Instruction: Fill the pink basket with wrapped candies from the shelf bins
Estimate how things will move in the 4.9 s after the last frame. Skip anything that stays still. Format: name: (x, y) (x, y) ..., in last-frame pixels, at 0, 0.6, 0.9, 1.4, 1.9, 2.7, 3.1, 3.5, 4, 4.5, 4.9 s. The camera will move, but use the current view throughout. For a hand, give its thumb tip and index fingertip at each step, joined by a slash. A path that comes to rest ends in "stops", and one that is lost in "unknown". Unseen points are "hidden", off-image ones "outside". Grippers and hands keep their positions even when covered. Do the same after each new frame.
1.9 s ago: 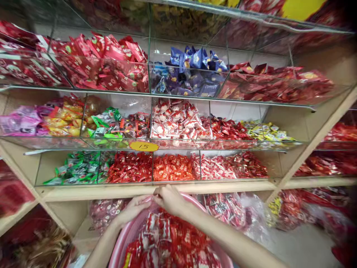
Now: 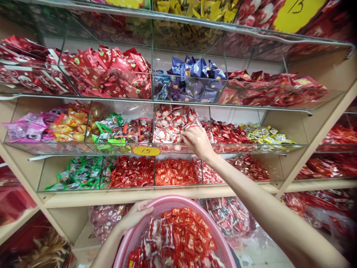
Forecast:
red and white wrapped candy: hidden (187, 135) (186, 149) (168, 218) (166, 223) hidden hidden hidden hidden hidden hidden
red and white wrapped candy: hidden hidden hidden hidden hidden hidden (159, 132) (163, 127) (166, 198) (157, 225) (155, 217)
right hand: (182, 137)/(180, 137) (188, 128)/(186, 130) (192, 141)/(189, 143) (173, 208)/(175, 214) (168, 202)/(168, 206) (166, 122)/(171, 128) (159, 129)/(156, 131) (163, 121)/(160, 123) (166, 188)/(163, 191) (160, 213)/(156, 219) (155, 212)/(152, 216)

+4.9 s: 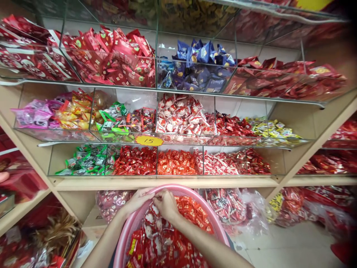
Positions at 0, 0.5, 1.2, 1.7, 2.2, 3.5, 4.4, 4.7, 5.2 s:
red and white wrapped candy: hidden hidden hidden (200, 111) (199, 109) (157, 201) hidden hidden hidden
right hand: (156, 198)/(153, 202) (197, 126)/(194, 125) (201, 109)/(200, 111) (203, 108)/(199, 111) (210, 107)/(206, 109) (160, 200)/(162, 200) (207, 119)/(206, 119) (209, 119)/(206, 120) (205, 117)/(205, 121)

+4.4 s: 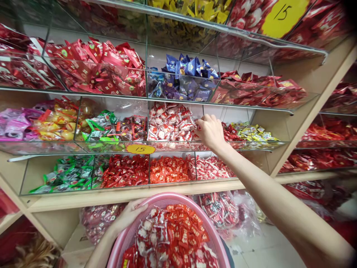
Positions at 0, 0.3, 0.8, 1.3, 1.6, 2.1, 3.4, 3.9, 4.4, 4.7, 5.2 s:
red and white wrapped candy: hidden hidden (192, 126) (189, 122) (164, 203) (153, 215) hidden hidden hidden hidden hidden
left hand: (149, 205)/(154, 196) (149, 206)/(153, 197) (149, 206)/(153, 197) (149, 206)/(152, 197) (150, 206)/(154, 198) (148, 202)/(152, 198) (153, 202)/(157, 202) (154, 205)/(158, 208) (153, 205)/(156, 210) stops
right hand: (197, 126)/(197, 127) (199, 126)/(196, 127) (196, 125)/(195, 128) (199, 121)/(197, 124) (174, 197)/(174, 201) (159, 212)/(159, 213) unknown

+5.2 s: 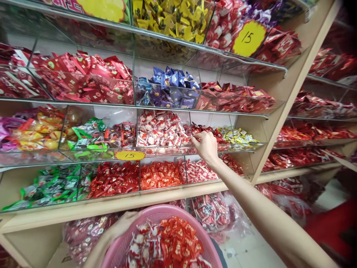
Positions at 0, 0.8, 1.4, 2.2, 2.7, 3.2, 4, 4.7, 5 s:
red and white wrapped candy: hidden (187, 137) (148, 218) (139, 231) hidden hidden hidden hidden hidden
red and white wrapped candy: hidden hidden hidden hidden hidden hidden (151, 129) (146, 210) (134, 251)
left hand: (142, 213)/(146, 219) (142, 213)/(146, 219) (140, 209)/(144, 215) (140, 209)/(144, 216) (139, 207)/(144, 214) (139, 209)/(142, 217) (138, 209)/(142, 216) (138, 208)/(141, 215) (137, 208)/(135, 212)
right hand: (192, 137)/(192, 140) (190, 132)/(189, 135) (151, 213)/(150, 214) (142, 229)/(143, 227) (153, 188)/(151, 181) (152, 128)/(156, 132) (152, 123)/(156, 129) (151, 197)/(152, 205) (137, 235)/(136, 248)

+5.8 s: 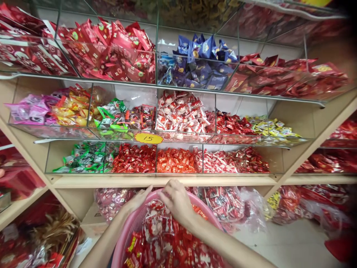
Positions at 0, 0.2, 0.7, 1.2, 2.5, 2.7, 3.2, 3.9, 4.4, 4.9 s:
red and white wrapped candy: hidden hidden hidden hidden (180, 109) (183, 108) (180, 115) (174, 220) (168, 221) hidden
right hand: (159, 193)/(163, 197) (170, 160)/(172, 164) (183, 122)/(180, 118) (181, 121)/(176, 113) (186, 106)/(188, 107) (189, 106)/(192, 107) (186, 112)/(190, 114) (177, 215)/(177, 214) (170, 213)/(171, 213) (189, 138)/(190, 141)

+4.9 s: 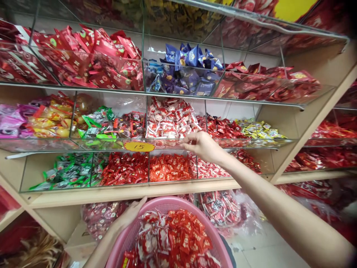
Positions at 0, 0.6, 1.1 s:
right hand: (181, 146)/(182, 149) (176, 136)/(179, 140) (179, 131)/(180, 137)

